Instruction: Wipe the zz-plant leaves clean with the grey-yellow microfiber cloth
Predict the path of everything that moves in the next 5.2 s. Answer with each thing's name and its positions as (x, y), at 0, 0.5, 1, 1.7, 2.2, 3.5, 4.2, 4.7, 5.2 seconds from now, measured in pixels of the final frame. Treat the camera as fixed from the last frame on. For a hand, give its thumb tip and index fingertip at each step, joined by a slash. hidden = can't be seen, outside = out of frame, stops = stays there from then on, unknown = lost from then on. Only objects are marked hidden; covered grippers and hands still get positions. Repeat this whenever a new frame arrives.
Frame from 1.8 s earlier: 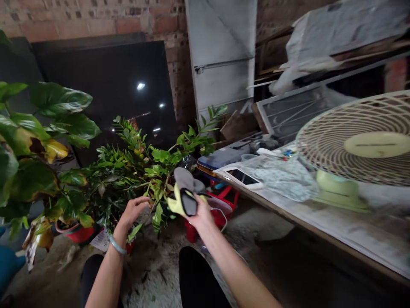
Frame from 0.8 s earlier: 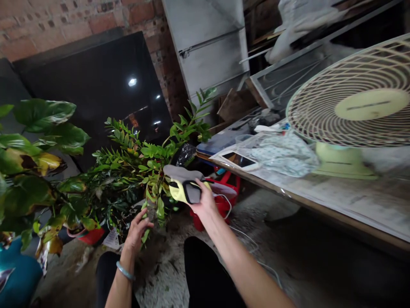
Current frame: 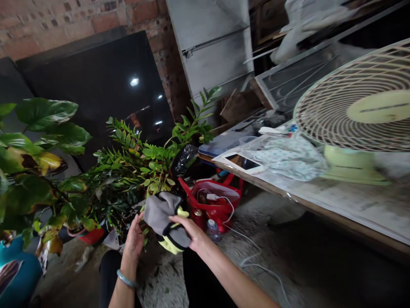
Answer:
grey-yellow microfiber cloth: (166, 220) (161, 217) (157, 207) (160, 231) (158, 235) (125, 263) (94, 229) (105, 239) hidden
left hand: (138, 214)/(146, 213) (138, 213)/(146, 212) (139, 214)/(146, 214) (150, 245)/(160, 241) (156, 251)/(156, 254) (120, 269)/(120, 264) (81, 229)/(77, 232) (88, 232)/(88, 231) unknown
right hand: (169, 216)/(171, 215) (164, 213)/(167, 213) (161, 201)/(164, 202) (158, 241)/(164, 235) (158, 253)/(159, 249) (130, 252)/(131, 255) (121, 209)/(125, 212) (130, 213)/(134, 215) (130, 212)/(134, 214)

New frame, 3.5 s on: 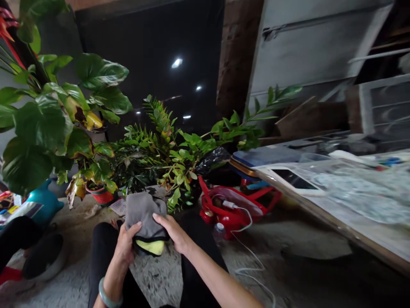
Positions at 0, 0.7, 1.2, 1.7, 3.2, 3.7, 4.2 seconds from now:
grey-yellow microfiber cloth: (145, 221) (124, 187) (130, 197) hidden (149, 199) (135, 200) hidden
left hand: (143, 223)/(140, 221) (116, 182)/(110, 184) (118, 187)/(117, 187) unknown
right hand: (153, 215)/(151, 218) (143, 180)/(146, 184) (149, 187)/(153, 190) (150, 186)/(153, 188) (155, 187)/(159, 189) (153, 190)/(158, 192) (153, 185)/(156, 189)

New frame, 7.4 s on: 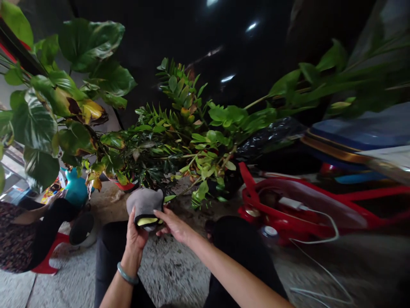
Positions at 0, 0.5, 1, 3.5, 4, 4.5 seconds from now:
grey-yellow microfiber cloth: (145, 209) (141, 210) (132, 215) hidden (133, 169) (129, 177)
right hand: (152, 211)/(152, 211) (145, 220)/(143, 210) (151, 209)/(151, 199) unknown

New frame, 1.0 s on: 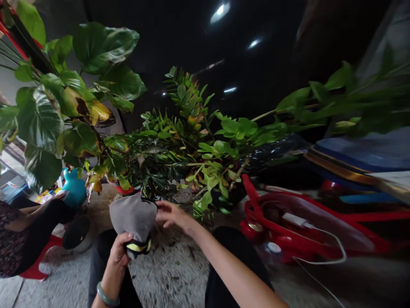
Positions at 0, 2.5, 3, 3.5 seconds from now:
grey-yellow microfiber cloth: (134, 222) hidden (137, 173) (132, 182)

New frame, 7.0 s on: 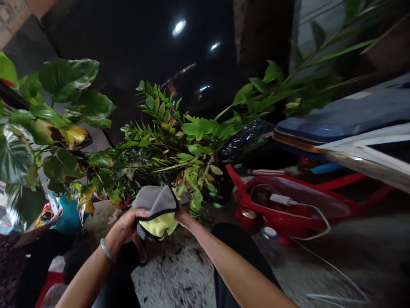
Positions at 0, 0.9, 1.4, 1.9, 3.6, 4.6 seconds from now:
grey-yellow microfiber cloth: (156, 210) (146, 225) (151, 243) (167, 171) (175, 186) (178, 202)
left hand: (146, 210)/(151, 205) (144, 228)/(148, 221) (143, 256)/(150, 234) (166, 186)/(169, 181) (173, 189)/(175, 190) (179, 206)/(180, 199)
right hand: (161, 208)/(165, 211) (159, 206)/(164, 213) (197, 187)/(201, 197) (201, 176)/(191, 181) (195, 188)/(195, 186) (192, 191)/(192, 189)

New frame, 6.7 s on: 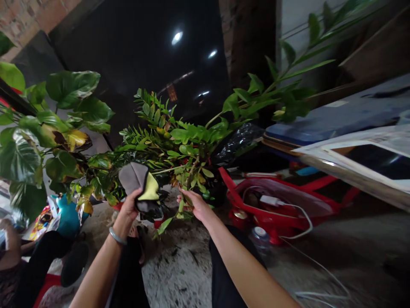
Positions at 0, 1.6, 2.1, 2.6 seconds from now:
grey-yellow microfiber cloth: (139, 185) (164, 169) (175, 247) (178, 234)
left hand: (147, 197)/(148, 196) (158, 177)/(160, 177) (160, 250)/(167, 226) (180, 254)/(176, 239)
right hand: (180, 191)/(181, 192) (180, 192)/(181, 193) (184, 214)/(187, 213) (183, 242)/(181, 240)

